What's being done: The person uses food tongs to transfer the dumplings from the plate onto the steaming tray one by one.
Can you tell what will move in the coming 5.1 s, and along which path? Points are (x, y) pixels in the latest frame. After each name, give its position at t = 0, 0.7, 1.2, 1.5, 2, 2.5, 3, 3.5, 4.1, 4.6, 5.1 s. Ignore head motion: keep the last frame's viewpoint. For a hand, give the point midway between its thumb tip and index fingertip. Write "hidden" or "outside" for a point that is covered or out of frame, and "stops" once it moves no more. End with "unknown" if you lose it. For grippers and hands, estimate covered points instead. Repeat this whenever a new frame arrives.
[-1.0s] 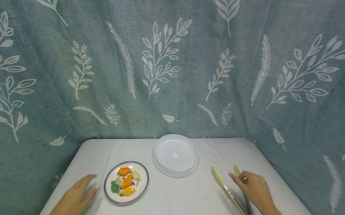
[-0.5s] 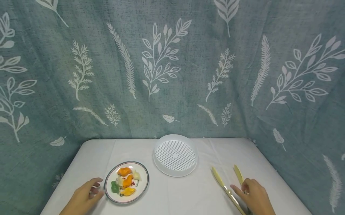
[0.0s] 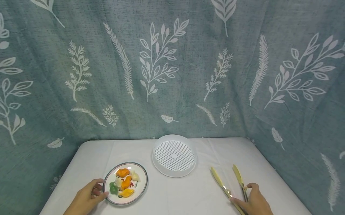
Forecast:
metal tongs with yellow tips: (236, 193) (236, 192) (236, 188) (235, 187) (232, 183) (227, 179) (218, 177) (207, 175) (193, 178) (183, 181) (172, 185)
right hand: (241, 190) (238, 196) (240, 189) (240, 187) (236, 181) (230, 178) (220, 174) (210, 173) (198, 183) (186, 181) (175, 183)

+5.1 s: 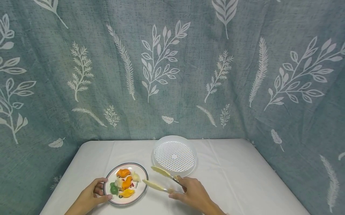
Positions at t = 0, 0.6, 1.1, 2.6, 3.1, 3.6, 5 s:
metal tongs with yellow tips: (173, 185) (163, 186) (160, 185) (166, 178) (167, 175) (177, 169) (191, 156)
white dumpling: (136, 177) (136, 177) (136, 177) (141, 168) (144, 164) (153, 156) (176, 146)
right hand: (175, 183) (167, 189) (163, 186) (171, 176) (173, 173) (182, 167) (197, 155)

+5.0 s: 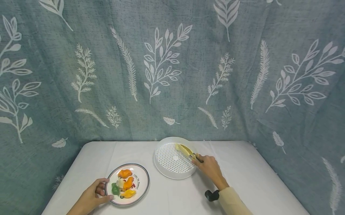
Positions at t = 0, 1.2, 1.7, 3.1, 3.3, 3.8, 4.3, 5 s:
metal tongs with yellow tips: (192, 157) (189, 160) (178, 164) (161, 182) (158, 183) (154, 186) stops
right hand: (198, 156) (193, 159) (183, 164) (165, 185) (162, 186) (159, 187) (158, 183) (160, 183)

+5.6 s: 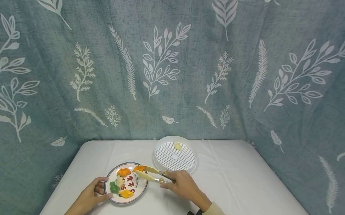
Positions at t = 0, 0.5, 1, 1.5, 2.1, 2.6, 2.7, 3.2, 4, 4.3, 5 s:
metal tongs with yellow tips: (161, 177) (175, 167) (182, 160) (185, 157) (185, 155) (184, 154) (184, 154) (183, 153) (175, 163) (171, 170) (157, 189)
orange dumpling: (140, 169) (154, 156) (166, 148) (170, 146) stops
right hand: (167, 178) (179, 166) (187, 159) (189, 156) (189, 154) (188, 155) (188, 155) (188, 152) (181, 162) (176, 168) (163, 187)

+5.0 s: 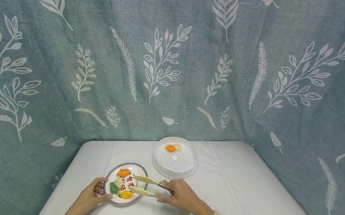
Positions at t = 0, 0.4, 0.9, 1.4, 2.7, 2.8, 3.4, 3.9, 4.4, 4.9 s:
metal tongs with yellow tips: (157, 189) (153, 195) (150, 197) (150, 196) (162, 182) (163, 180) (174, 168) (179, 164) (182, 161) (181, 159)
yellow dumpling: (126, 195) (126, 195) (126, 195) (126, 191) (138, 173) (141, 171) (153, 158) (161, 153) (166, 151) (167, 152)
right hand: (163, 188) (159, 194) (155, 196) (156, 194) (167, 181) (169, 179) (179, 167) (185, 162) (188, 160) (186, 158)

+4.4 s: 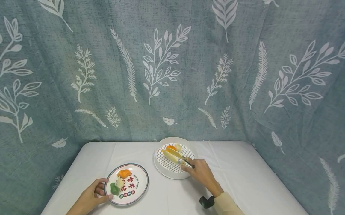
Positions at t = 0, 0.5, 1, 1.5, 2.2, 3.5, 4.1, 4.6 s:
metal tongs with yellow tips: (182, 161) (182, 159) (182, 159) (181, 158) (165, 167) (148, 176) (144, 179) (144, 179)
right hand: (188, 161) (187, 158) (187, 159) (186, 158) (172, 166) (156, 175) (151, 177) (151, 177)

